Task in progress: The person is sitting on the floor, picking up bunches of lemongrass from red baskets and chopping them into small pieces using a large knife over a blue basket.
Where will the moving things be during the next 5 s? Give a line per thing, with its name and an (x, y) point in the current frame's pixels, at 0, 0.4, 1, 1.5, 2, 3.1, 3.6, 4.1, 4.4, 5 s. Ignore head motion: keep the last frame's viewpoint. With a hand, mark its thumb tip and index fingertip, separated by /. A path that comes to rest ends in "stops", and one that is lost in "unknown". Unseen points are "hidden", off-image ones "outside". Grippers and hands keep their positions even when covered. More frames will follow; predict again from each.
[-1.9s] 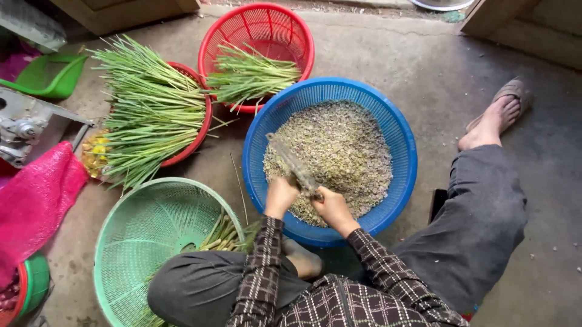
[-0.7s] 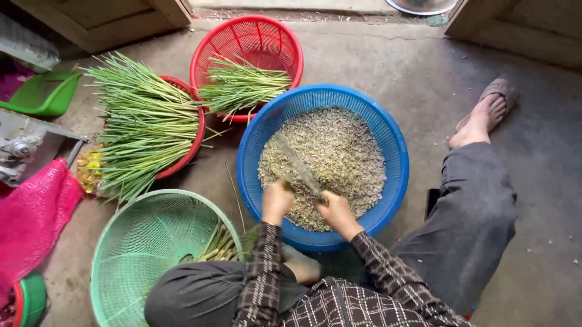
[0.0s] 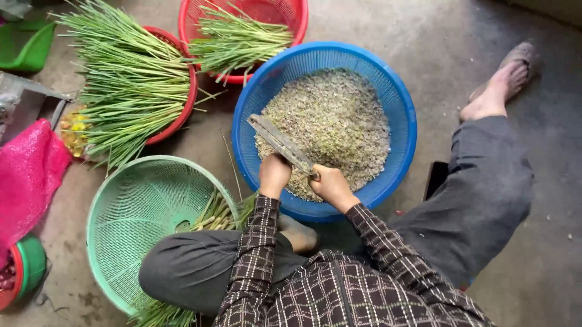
large knife with orange handle: (286, 148) (288, 150) (286, 142) (308, 134) (308, 122) (284, 150) (285, 153) (273, 146) (292, 142) (316, 114)
bunch of trimmed lemongrass stalks: (253, 200) (246, 194) (258, 200) (270, 201) (260, 202) (252, 205) (253, 202) (252, 205) (248, 198) (266, 196)
left hand: (285, 161)/(286, 165) (274, 157)/(275, 153) (291, 176)/(291, 172) (309, 176)/(308, 169) (310, 190)/(302, 179) (286, 168)/(287, 167) (284, 165)/(285, 166) (282, 169)/(283, 175) (275, 166)/(279, 162) (309, 173)/(303, 145)
right hand: (313, 180)/(317, 180) (313, 186)/(314, 186) (310, 178)/(313, 179) (319, 165)/(323, 162) (299, 165)/(314, 158) (304, 185)/(311, 182) (306, 187)/(311, 186) (301, 178)/(306, 177) (314, 178)/(315, 174) (302, 168)/(311, 152)

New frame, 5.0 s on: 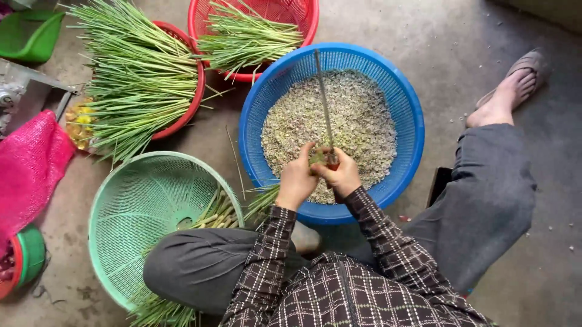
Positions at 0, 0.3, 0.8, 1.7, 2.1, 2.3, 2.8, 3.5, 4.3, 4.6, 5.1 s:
large knife with orange handle: (326, 115) (335, 107) (341, 106) (363, 98) (352, 105) (328, 114) (288, 142) (289, 144) (301, 151) (316, 136) (306, 134)
bunch of trimmed lemongrass stalks: (272, 193) (302, 188) (286, 197) (300, 181) (288, 179) (265, 178) (254, 186) (251, 198) (266, 192) (272, 194) (239, 187)
left hand: (316, 172)/(312, 145) (320, 178)/(316, 130) (309, 182)/(316, 147) (247, 116)/(250, 114) (308, 177)/(313, 142) (303, 169)/(305, 152) (283, 157)/(281, 150) (288, 173)/(292, 168) (294, 161)/(293, 159) (291, 165)/(299, 162) (278, 165)/(282, 159)
right hand: (309, 167)/(319, 152) (307, 161)/(320, 148) (308, 164)/(318, 153) (319, 151)/(328, 144) (310, 153)/(321, 149) (308, 153)/(316, 151) (303, 180)/(315, 180) (302, 181)/(311, 180) (315, 188)/(322, 187) (315, 170)/(323, 174) (317, 175)/(327, 181)

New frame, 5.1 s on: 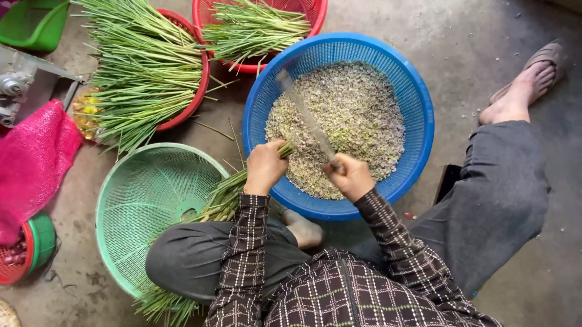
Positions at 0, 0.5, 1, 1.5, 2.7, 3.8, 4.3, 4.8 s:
large knife with orange handle: (312, 125) (293, 137) (295, 143) (291, 142) (305, 123) (347, 128) (296, 136) (287, 144)
bunch of trimmed lemongrass stalks: (243, 180) (255, 192) (256, 190) (258, 193) (272, 196) (276, 198) (256, 194) (253, 192)
left hand: (283, 157)/(287, 151) (293, 164)/(295, 161) (293, 156)/(293, 154) (294, 160)/(296, 159) (312, 171)/(314, 160) (325, 176)/(314, 166) (293, 166)/(296, 162) (285, 156)/(285, 149)
right hand: (323, 168)/(333, 174) (308, 174)/(321, 177) (311, 179)/(319, 181) (311, 177)/(319, 177) (325, 159)/(326, 154) (320, 156)/(327, 159) (310, 172)/(321, 176) (310, 183)/(318, 183)

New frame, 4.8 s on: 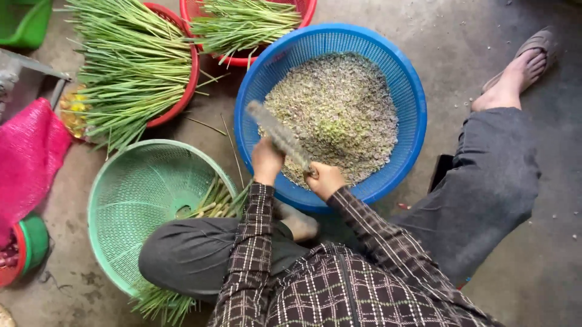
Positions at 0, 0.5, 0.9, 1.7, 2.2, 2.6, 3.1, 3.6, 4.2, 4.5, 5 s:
large knife with orange handle: (282, 139) (287, 127) (286, 124) (293, 136) (301, 124) (305, 138) (306, 135) (289, 136) (288, 131) (290, 136) (285, 133)
bunch of trimmed lemongrass stalks: (249, 188) (259, 193) (256, 190) (252, 186) (271, 194) (256, 179) (249, 183) (255, 186) (256, 188) (256, 190) (253, 184)
left hand: (280, 151)/(281, 144) (297, 160)/(297, 161) (289, 157)/(295, 158) (279, 143)/(282, 147) (310, 171)/(314, 162) (291, 150)/(291, 144) (283, 151)/(282, 139) (287, 152)/(289, 151) (294, 148)/(294, 152) (291, 154)/(294, 159) (288, 152)/(286, 147)
right hand: (306, 178)/(315, 177) (311, 163)/(320, 165) (308, 164)/(313, 165) (318, 175)/(324, 176) (322, 161)/(325, 156) (316, 171)/(336, 176) (317, 169)/(333, 175) (312, 176)/(318, 173) (314, 172)/(316, 171) (316, 176)/(321, 176) (312, 172)/(314, 168)

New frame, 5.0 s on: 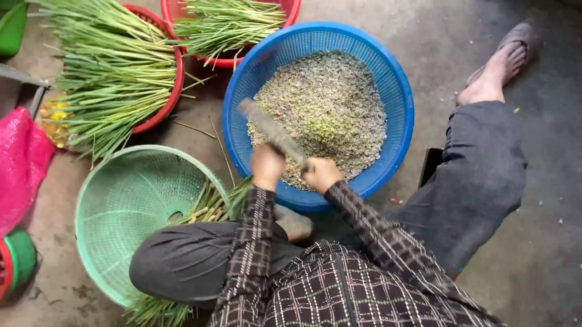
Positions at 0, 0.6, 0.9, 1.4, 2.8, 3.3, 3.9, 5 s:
large knife with orange handle: (276, 136) (278, 126) (325, 147) (334, 128) (316, 145) stops
bunch of trimmed lemongrass stalks: (246, 189) (257, 193) (213, 121) (236, 29) hidden hidden hidden hidden
bunch of lemongrass stalks with pale bulbs: hidden hidden hidden hidden (198, 238) (193, 236) (180, 244) (58, 302)
left hand: (280, 155)/(278, 150) (297, 163)/(299, 161) (261, 92)/(256, 82) (302, 11)/(293, 22) (235, 217)/(210, 194) (222, 211)/(208, 193) (201, 206)/(194, 203) (46, 265)/(11, 290)
right hand: (305, 174)/(307, 170) (308, 160)/(314, 160) (332, 188)/(340, 193) (337, 177)/(347, 173) (485, 83)/(475, 87) (425, 118)/(426, 95) (298, 127)/(287, 136) (255, 213)/(263, 162)

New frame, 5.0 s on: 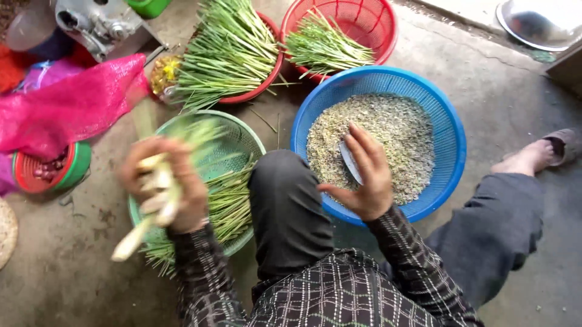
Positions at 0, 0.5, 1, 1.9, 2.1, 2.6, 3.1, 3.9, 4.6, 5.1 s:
bunch of lemongrass stalks with pale bulbs: (168, 173) (346, 144) (339, 129) (272, 153) (238, 130) (235, 133) (287, 111) (335, 161) (301, 160) (293, 130)
left hand: (175, 141)/(151, 145) (367, 134)/(362, 105) (353, 143)/(359, 137) (243, 123)/(250, 123) (224, 138)/(207, 162) (212, 127)/(230, 129) (249, 104)/(248, 103) (335, 115)/(344, 114) (340, 164)/(336, 159) (324, 132)/(325, 123)
right hand: (314, 180)/(344, 135) (332, 174)/(332, 169) (362, 160)/(383, 134) (251, 153)/(242, 138) (231, 143)/(234, 135) (241, 157)/(239, 138) (278, 113)/(283, 113) (325, 180)/(328, 170) (346, 146)/(346, 153) (349, 194)/(359, 191)

